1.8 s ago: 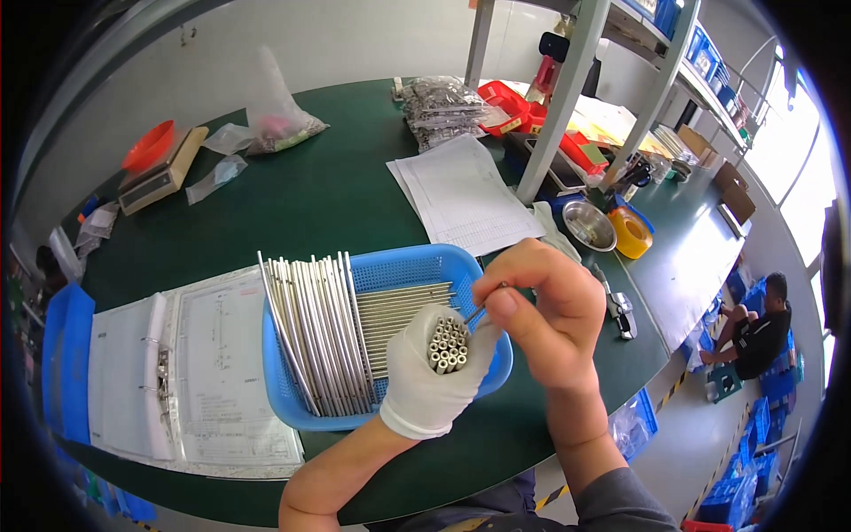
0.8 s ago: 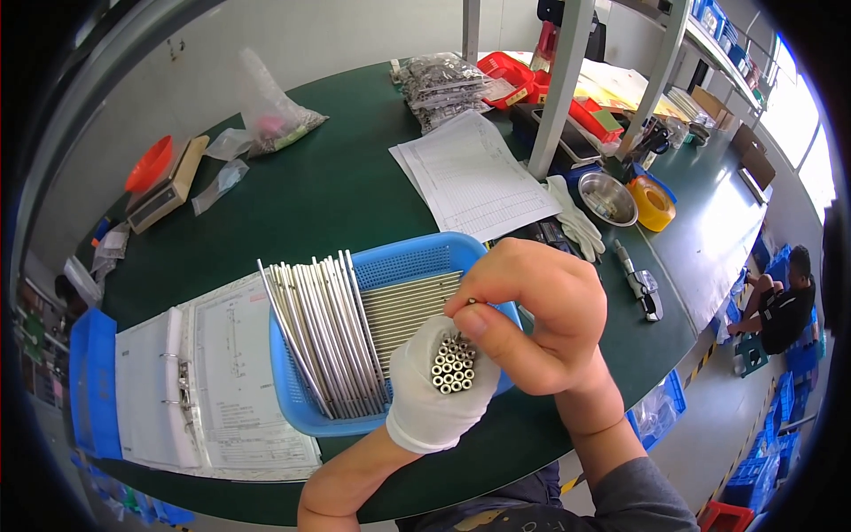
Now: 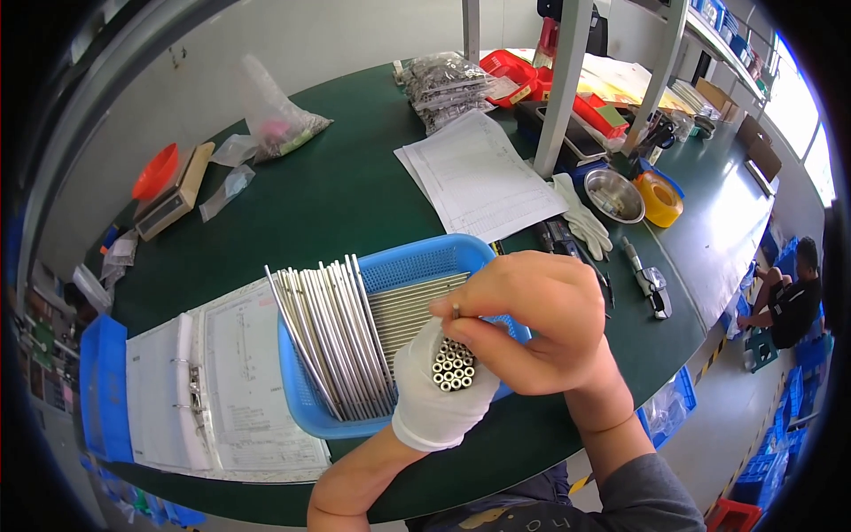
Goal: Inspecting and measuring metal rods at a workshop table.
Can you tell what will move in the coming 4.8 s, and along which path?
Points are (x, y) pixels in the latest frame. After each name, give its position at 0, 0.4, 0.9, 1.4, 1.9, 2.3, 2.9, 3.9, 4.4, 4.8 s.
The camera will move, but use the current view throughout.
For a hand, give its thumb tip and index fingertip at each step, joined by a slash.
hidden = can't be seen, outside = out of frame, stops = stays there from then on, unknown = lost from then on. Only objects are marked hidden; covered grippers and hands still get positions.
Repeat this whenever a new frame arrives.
right hand: (456, 329)/(446, 309) (469, 314)/(455, 300) (469, 298)/(459, 279) (442, 314)/(433, 300) (448, 308)/(432, 294) (443, 311)/(430, 295) (457, 314)/(450, 299) (459, 314)/(457, 300) (451, 323)/(442, 305) (456, 322)/(450, 312)

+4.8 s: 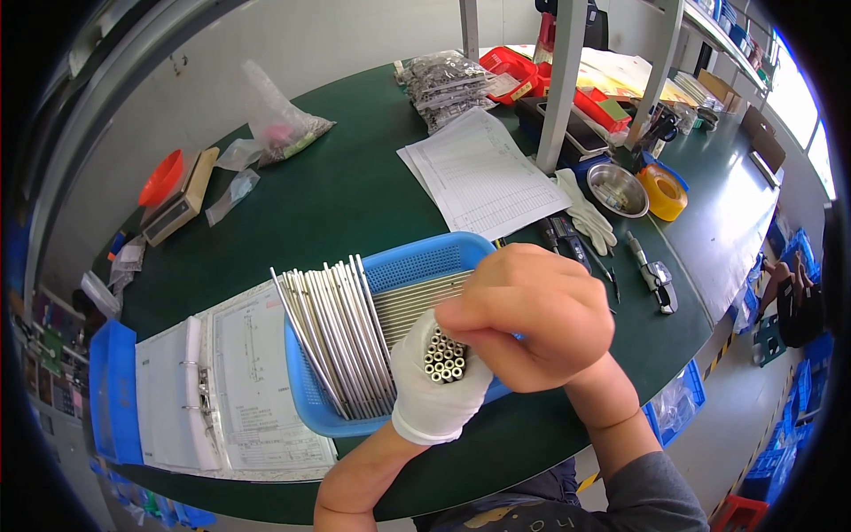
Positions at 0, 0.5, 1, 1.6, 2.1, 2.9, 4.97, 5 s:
left hand: (490, 339)/(480, 320) (493, 338)/(477, 321) (496, 339)/(483, 318) (500, 339)/(484, 312) (506, 338)/(489, 314) (505, 347)/(490, 322) (504, 338)/(489, 320) (503, 338)/(488, 321)
right hand: (457, 320)/(449, 310) (464, 319)/(457, 307) (442, 322)/(439, 302) (448, 321)/(441, 305) (447, 325)/(436, 310) (437, 332)/(425, 318) (454, 327)/(445, 315) (453, 328)/(443, 316)

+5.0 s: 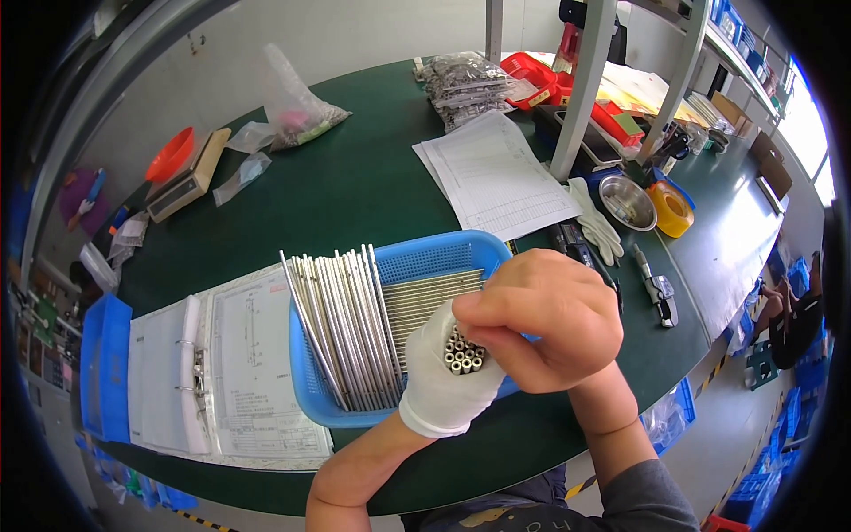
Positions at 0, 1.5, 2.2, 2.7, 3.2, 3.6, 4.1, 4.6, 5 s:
bundle of metal rods: (464, 351) (458, 346) (462, 346) (462, 347) (459, 346) (459, 350) (461, 352) (459, 360) (426, 360)
left hand: (513, 337)/(500, 318) (509, 337)/(494, 310) (513, 339)/(494, 317) (509, 341)/(494, 321) (510, 336)/(491, 317) (511, 339)/(494, 320) (512, 339)/(498, 328) (513, 344)/(502, 327) (517, 327)/(516, 313)
right hand: (471, 321)/(467, 307) (476, 322)/(472, 307) (483, 327)/(477, 318) (482, 334)/(476, 327) (480, 327)/(474, 314) (468, 332)/(464, 321) (465, 335)/(460, 323) (458, 340)/(448, 329) (437, 343)/(429, 322)

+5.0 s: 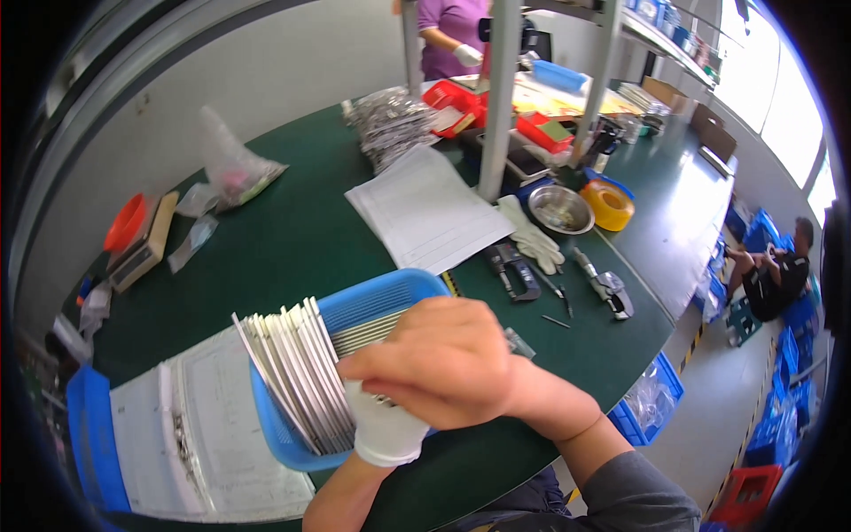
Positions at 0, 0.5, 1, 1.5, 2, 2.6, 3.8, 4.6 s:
bundle of metal rods: (382, 396) (409, 385) (418, 387) (419, 385) (419, 383) (419, 384) (412, 380) (413, 374)
left hand: (462, 353)/(459, 340) (445, 357)/(440, 341) (462, 365)/(451, 353) (462, 363)/(451, 350) (461, 364)/(442, 358) (458, 362)/(440, 353) (455, 358)/(436, 352) (452, 356)/(435, 348)
right hand: (372, 381)/(354, 365) (396, 369)/(380, 353) (390, 374)/(375, 364) (397, 370)/(380, 362) (398, 369)/(381, 365) (399, 378)/(384, 367) (399, 372)/(384, 363) (408, 369)/(393, 360)

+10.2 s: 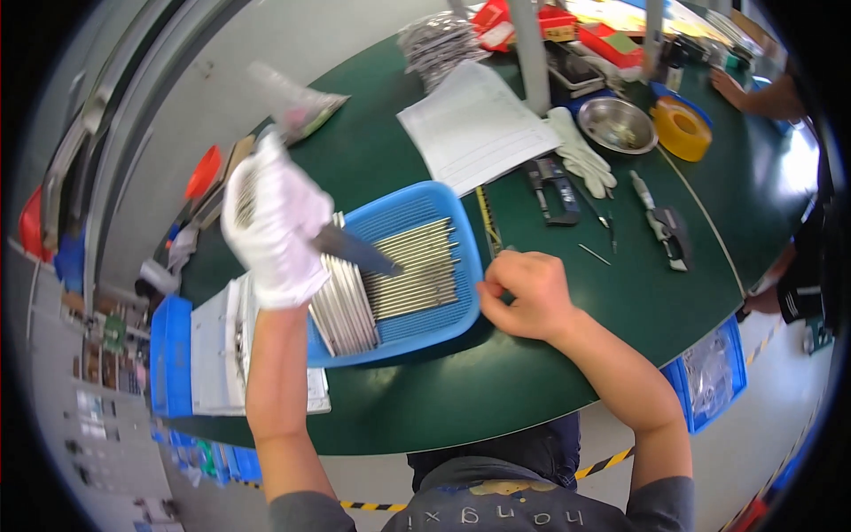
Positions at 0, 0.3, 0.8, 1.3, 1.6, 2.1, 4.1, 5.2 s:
bundle of metal rods: (299, 229) (423, 222) (423, 244) (424, 250) (409, 259) stops
bundle of metal rods: hidden hidden hidden hidden hidden (326, 293) (310, 307) (338, 287)
left hand: (267, 143)/(287, 171) (470, 206)/(439, 210) (452, 238)/(424, 237) (451, 261)/(423, 242) (410, 236)/(385, 226) (356, 277)/(299, 259) (261, 245)/(275, 281) (347, 243)/(356, 268)
right hand: (484, 290)/(498, 292) (486, 291)/(503, 297) (488, 294)/(504, 300) (489, 292)/(504, 298) (490, 292)/(507, 296) (493, 297)/(508, 305) (519, 269)/(516, 271) (531, 276)/(524, 279)

